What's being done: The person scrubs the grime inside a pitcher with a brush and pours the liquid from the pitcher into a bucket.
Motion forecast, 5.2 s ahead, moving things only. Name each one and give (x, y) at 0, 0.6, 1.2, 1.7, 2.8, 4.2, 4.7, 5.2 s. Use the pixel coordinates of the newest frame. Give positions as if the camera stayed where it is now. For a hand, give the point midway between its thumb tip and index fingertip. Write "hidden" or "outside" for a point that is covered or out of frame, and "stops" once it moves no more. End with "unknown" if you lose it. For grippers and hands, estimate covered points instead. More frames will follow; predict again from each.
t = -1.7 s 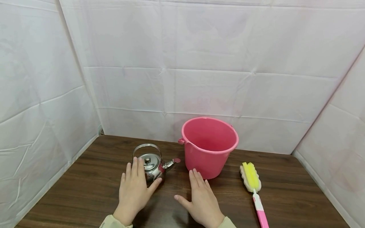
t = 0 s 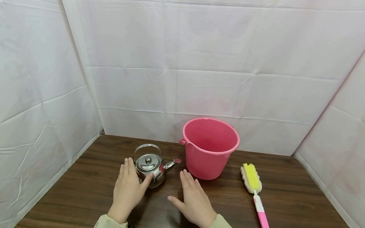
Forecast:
left hand: (145, 164) (142, 163) (140, 162) (139, 162) (138, 160) (140, 158) (139, 157) (139, 154)
right hand: (177, 181) (171, 179) (166, 176) (163, 175) (160, 171) (158, 169) (155, 166) (155, 164)

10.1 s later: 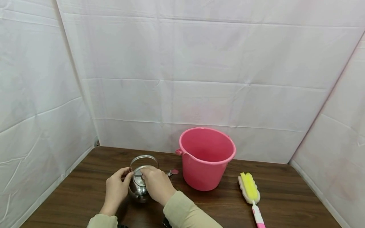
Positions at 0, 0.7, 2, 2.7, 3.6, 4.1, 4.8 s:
round stainless steel teapot lid: (144, 177) (145, 178) (148, 180) (150, 182) (156, 184) (157, 185) (159, 185)
right hand: (145, 171) (145, 173) (148, 174) (151, 175) (158, 177) (159, 178) (161, 179)

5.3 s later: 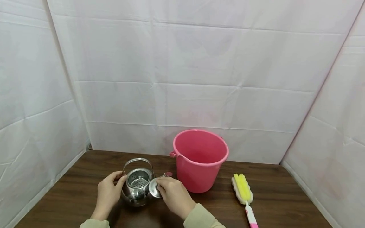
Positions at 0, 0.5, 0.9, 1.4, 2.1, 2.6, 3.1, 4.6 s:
round stainless steel teapot lid: (158, 188) (161, 189) (165, 188) (167, 189) (173, 190) (176, 191) (179, 193) (189, 198)
right hand: (159, 182) (162, 182) (166, 181) (169, 181) (173, 183) (177, 185) (180, 188) (189, 191)

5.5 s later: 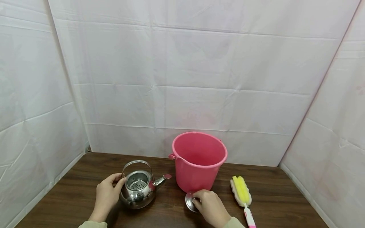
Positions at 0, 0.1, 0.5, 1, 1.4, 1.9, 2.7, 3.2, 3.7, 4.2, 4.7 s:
round stainless steel teapot lid: (194, 202) (195, 202) (197, 204) (200, 205) (201, 207) (204, 209) (205, 212) stops
right hand: (194, 195) (195, 196) (196, 198) (198, 200) (200, 202) (202, 203) (204, 206) (204, 206) (202, 205) (200, 202) (199, 202)

